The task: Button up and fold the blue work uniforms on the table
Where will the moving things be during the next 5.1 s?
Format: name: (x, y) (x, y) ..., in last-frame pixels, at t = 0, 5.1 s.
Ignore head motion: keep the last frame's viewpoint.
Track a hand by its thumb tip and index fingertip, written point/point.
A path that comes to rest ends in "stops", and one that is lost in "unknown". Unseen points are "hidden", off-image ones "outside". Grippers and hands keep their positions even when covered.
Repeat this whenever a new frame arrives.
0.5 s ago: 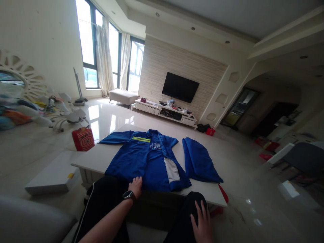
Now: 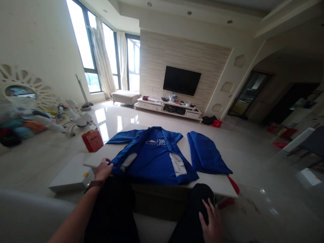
left hand: (113, 163)/(110, 161) (133, 200)/(130, 196)

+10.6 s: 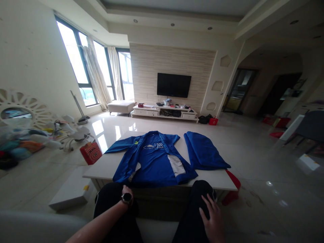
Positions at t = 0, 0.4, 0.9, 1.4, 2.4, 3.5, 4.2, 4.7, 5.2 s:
left hand: (141, 204)/(134, 199) (137, 202)/(133, 198) (137, 197)/(134, 196) unknown

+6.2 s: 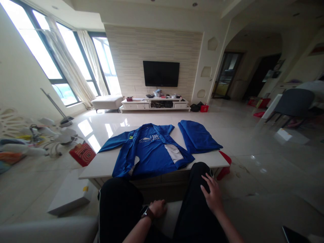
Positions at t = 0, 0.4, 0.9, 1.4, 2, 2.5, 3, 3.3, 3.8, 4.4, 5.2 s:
right hand: (203, 185)/(202, 177) (203, 185)/(202, 177) (202, 185)/(202, 177) (202, 185)/(202, 177) (203, 185)/(202, 177) (203, 185)/(202, 177) (203, 185)/(202, 177) (203, 185)/(202, 177) (203, 185)/(202, 177) (203, 185)/(202, 177) (172, 218)/(167, 198)

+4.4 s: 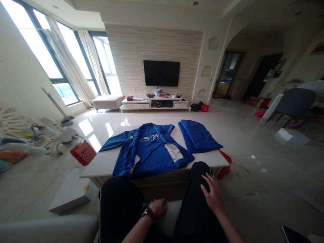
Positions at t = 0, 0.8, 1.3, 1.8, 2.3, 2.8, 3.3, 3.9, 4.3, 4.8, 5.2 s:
right hand: (203, 184)/(202, 176) (172, 217)/(167, 197) (168, 225)/(163, 203) (166, 212)/(164, 205) (168, 210)/(167, 205) unknown

